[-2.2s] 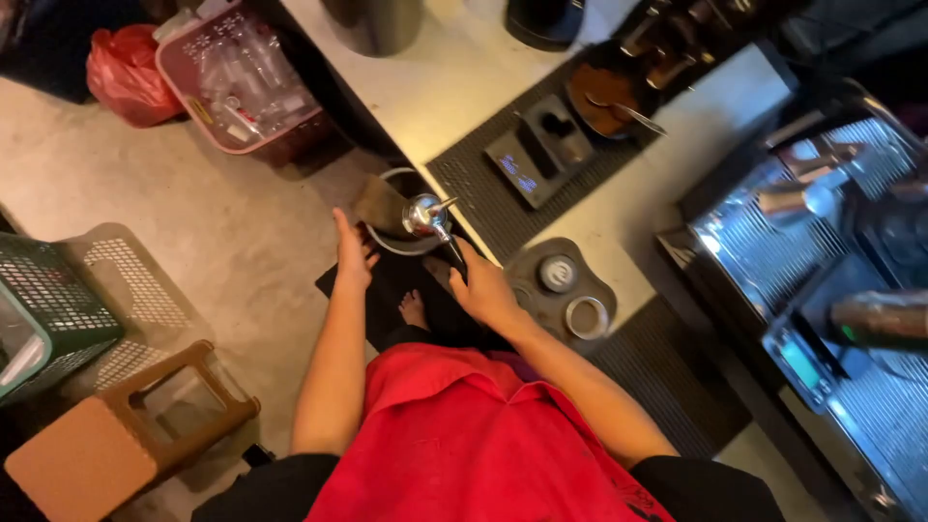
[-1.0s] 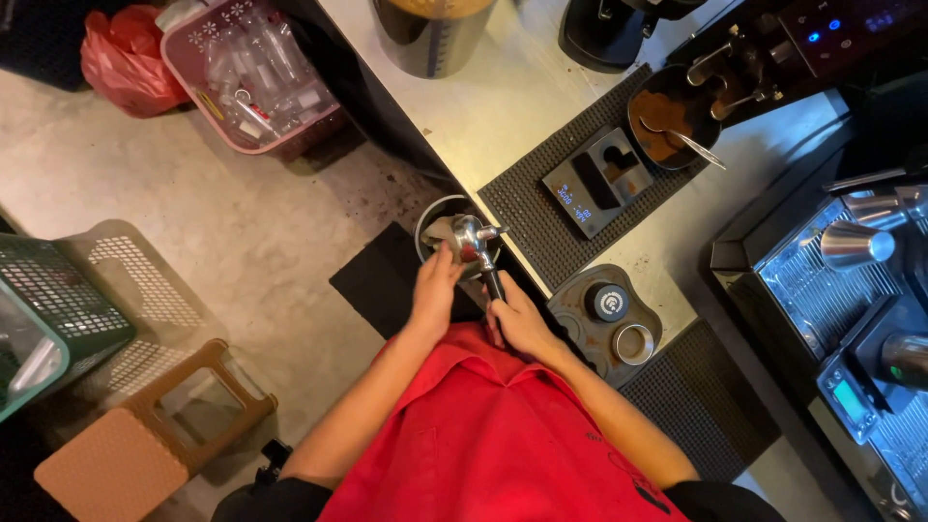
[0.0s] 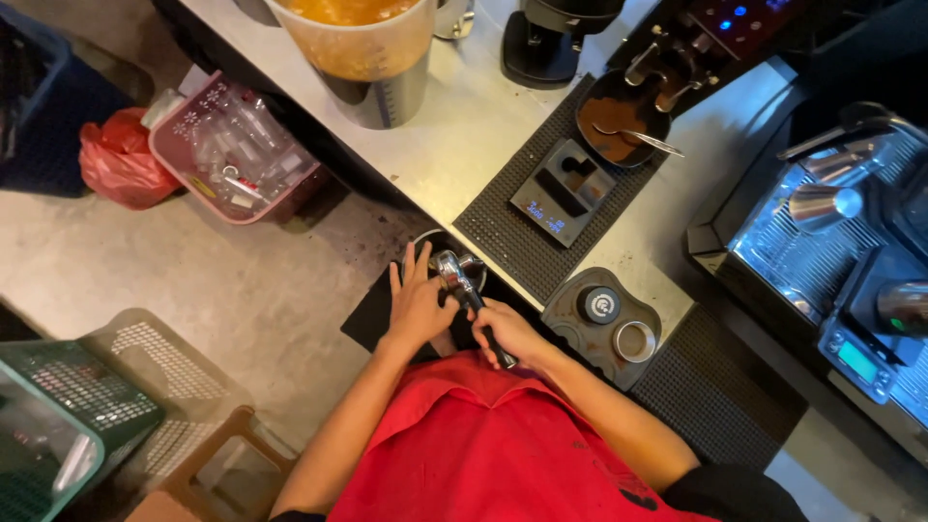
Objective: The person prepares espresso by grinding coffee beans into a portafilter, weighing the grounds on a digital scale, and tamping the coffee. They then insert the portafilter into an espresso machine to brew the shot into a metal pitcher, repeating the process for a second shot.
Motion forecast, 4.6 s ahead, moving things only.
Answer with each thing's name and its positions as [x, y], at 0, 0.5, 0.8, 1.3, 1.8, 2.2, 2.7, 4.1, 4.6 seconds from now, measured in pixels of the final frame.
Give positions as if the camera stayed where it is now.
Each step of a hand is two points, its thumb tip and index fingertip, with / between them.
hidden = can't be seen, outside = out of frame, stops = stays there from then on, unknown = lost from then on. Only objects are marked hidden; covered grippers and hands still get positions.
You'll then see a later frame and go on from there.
steel portafilter with black handle: [465, 289] [460, 285] [515, 309] [711, 402] [649, 290] [609, 169] stops
brown cleaning cloth: [439, 284] [377, 271] [432, 267] stops
metal dosing ring: [634, 341] [634, 341] [634, 341] [663, 344] [653, 262] [593, 148] stops
metal spoon: [638, 138] [638, 138] [638, 138] [638, 138] [638, 138] [638, 138] [638, 138] [649, 136] [663, 127]
left hand: [453, 303]/[443, 297] [348, 283]/[353, 286] [396, 288]/[376, 268] [636, 362]/[671, 332] [627, 317]/[644, 242] [551, 189]/[586, 109] [552, 188]/[584, 120] [496, 161]/[493, 149] [498, 163]/[494, 151]
right hand: [474, 320]/[468, 317] [477, 317]/[473, 283] [534, 355]/[508, 335] [689, 418]/[689, 418] [637, 315]/[641, 299] [604, 190]/[618, 190] [598, 192]/[618, 181] [680, 143]/[670, 131] [691, 138]/[684, 127]

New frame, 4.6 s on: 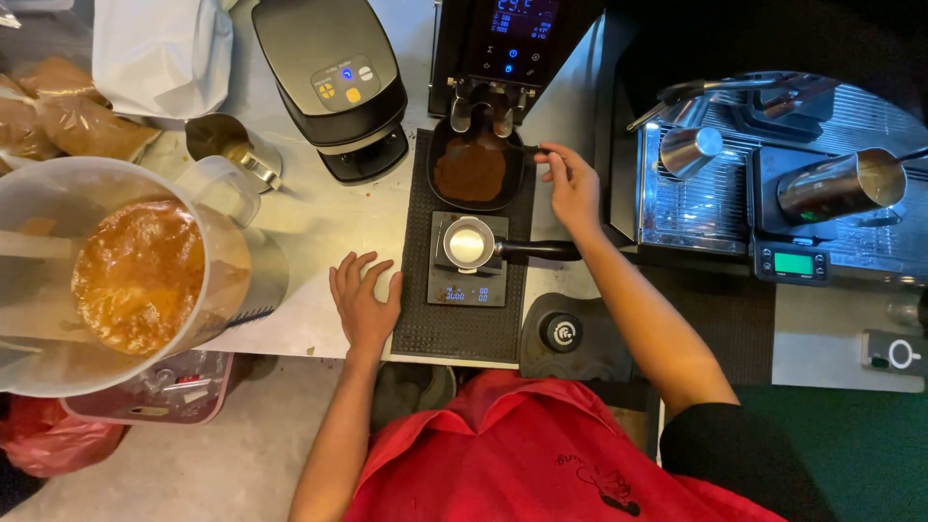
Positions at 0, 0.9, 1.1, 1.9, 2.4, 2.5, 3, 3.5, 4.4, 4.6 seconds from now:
metal spoon: [522, 149] [527, 184] [515, 226] [507, 174] [513, 182] [506, 181] [523, 201] [537, 166] [508, 181] [499, 170]
right hand: [553, 154]/[540, 146] [583, 169]/[565, 161] [563, 220]/[546, 213] [544, 170]/[529, 164] [549, 175]/[537, 171] [543, 177]/[531, 172] [581, 189]/[564, 182] [575, 177]/[561, 167] [546, 177]/[532, 173] [545, 166]/[533, 162]

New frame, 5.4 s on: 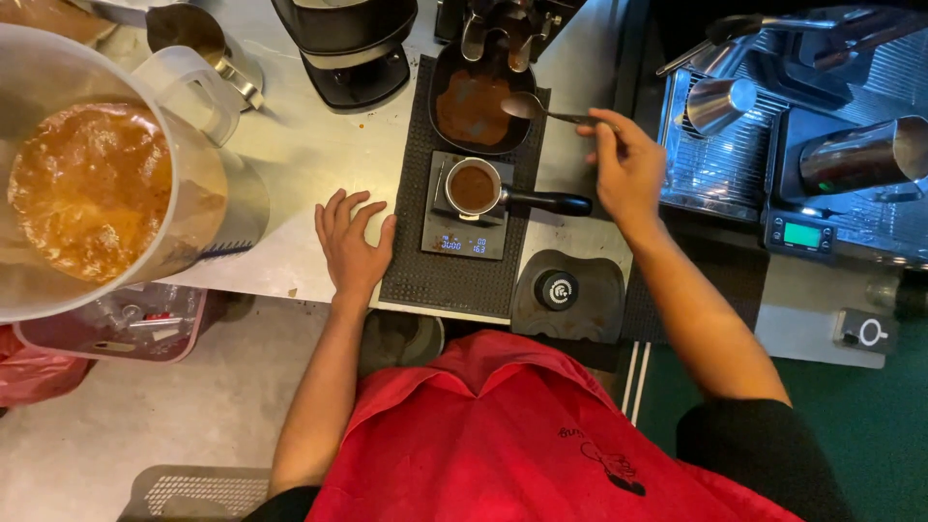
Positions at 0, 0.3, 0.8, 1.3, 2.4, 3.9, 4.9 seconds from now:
metal spoon: [554, 116] [513, 90] [529, 116] [559, 140] [536, 111] [523, 181] [499, 117]
right hand: [603, 128]/[589, 115] [557, 96]/[544, 88] [586, 112]/[570, 106] [632, 156]/[616, 143] [595, 106]/[580, 99] [584, 172]/[568, 162] [520, 154]/[530, 153]

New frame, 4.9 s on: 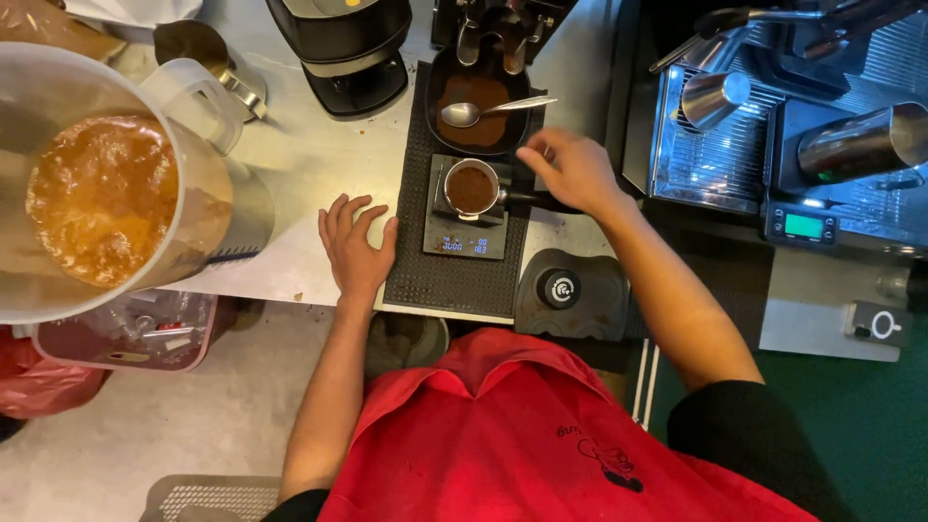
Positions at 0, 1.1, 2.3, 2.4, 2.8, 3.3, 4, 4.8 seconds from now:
steel portafilter with black handle: [503, 194] [589, 358] [602, 358] [602, 359] [603, 360] [606, 359] [597, 345] [495, 244]
metal dosing ring: [471, 187] [590, 331] [609, 280] stops
round black coffee distributor: [560, 287] [560, 287] [591, 308] [613, 334] [608, 335] [605, 337] [579, 295] [579, 295]
left hand: [396, 219]/[384, 213] [629, 377]/[645, 325] [580, 337]/[604, 284] [604, 364]/[626, 312] [616, 362]/[594, 323] [594, 372]/[595, 379] [670, 398]/[671, 363] [442, 313]/[436, 295]
right hand: [515, 151]/[526, 151] [582, 383]/[567, 398] [600, 383]/[599, 405] [600, 381]/[597, 402] [600, 382]/[600, 405] [603, 381]/[603, 404] [619, 388]/[604, 383] [509, 268]/[506, 290]

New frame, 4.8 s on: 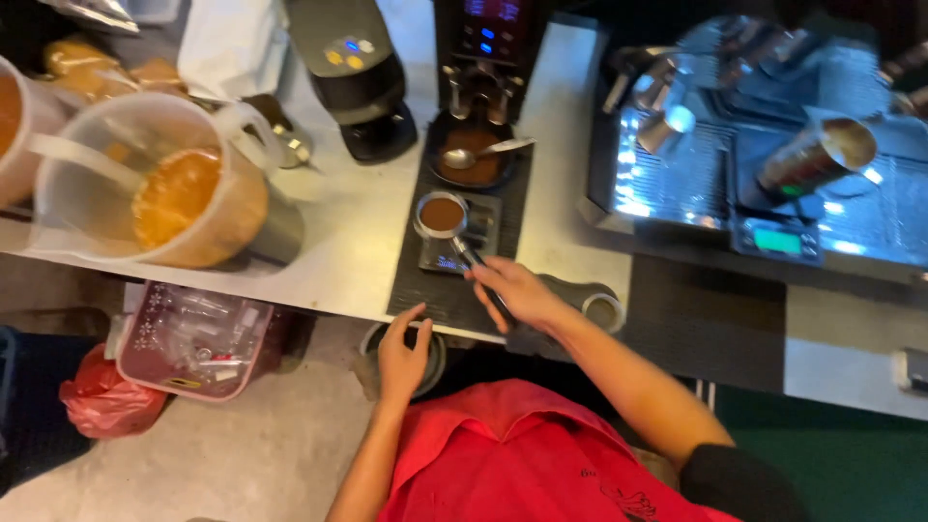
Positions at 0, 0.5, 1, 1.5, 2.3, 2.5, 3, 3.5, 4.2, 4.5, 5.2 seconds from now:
steel portafilter with black handle: [458, 241] [380, 130] [377, 130] [374, 124] [611, 305] [657, 309] [638, 301] stops
left hand: [427, 319]/[424, 304] [430, 279]/[394, 237] [436, 284]/[396, 233] [437, 284]/[397, 232] [614, 336]/[616, 323] [661, 325]/[660, 325] [650, 315]/[645, 320] [653, 316]/[649, 324] [662, 320]/[653, 320] [659, 324]/[650, 321] [655, 323]/[648, 319]
right hand: [475, 266]/[474, 287] [367, 135]/[379, 149] [367, 135]/[377, 153] [369, 137]/[377, 159] [618, 331]/[626, 300] [675, 340]/[677, 294] [718, 326]/[727, 296] stops

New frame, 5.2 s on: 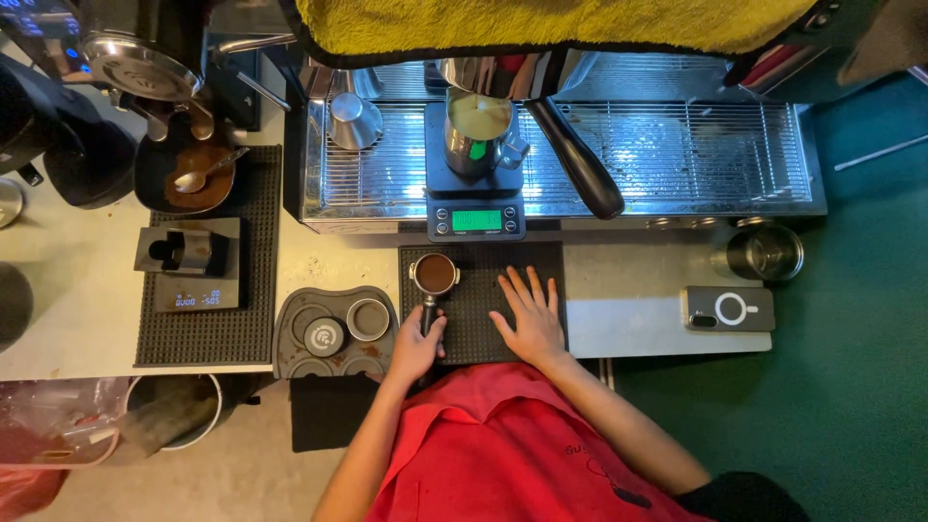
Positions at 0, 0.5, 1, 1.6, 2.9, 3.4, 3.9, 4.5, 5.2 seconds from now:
steel portafilter with black handle: [431, 300] [431, 300] [430, 299] [432, 299] [425, 295] [498, 313] [686, 167] [755, 138] [694, 132]
left hand: [441, 319]/[440, 315] [442, 320]/[441, 316] [441, 319]/[441, 316] [442, 318]/[441, 314] [428, 309]/[439, 312] [495, 333]/[509, 322] [554, 303]/[550, 285] [573, 290]/[566, 281] [615, 285]/[611, 286]
right hand: [491, 313]/[499, 278] [491, 313]/[498, 278] [491, 312]/[497, 278] [491, 311]/[499, 278] [621, 283]/[602, 265] [478, 368]/[474, 323] [629, 222]/[633, 186] [754, 174]/[736, 153] [673, 141]/[664, 145]

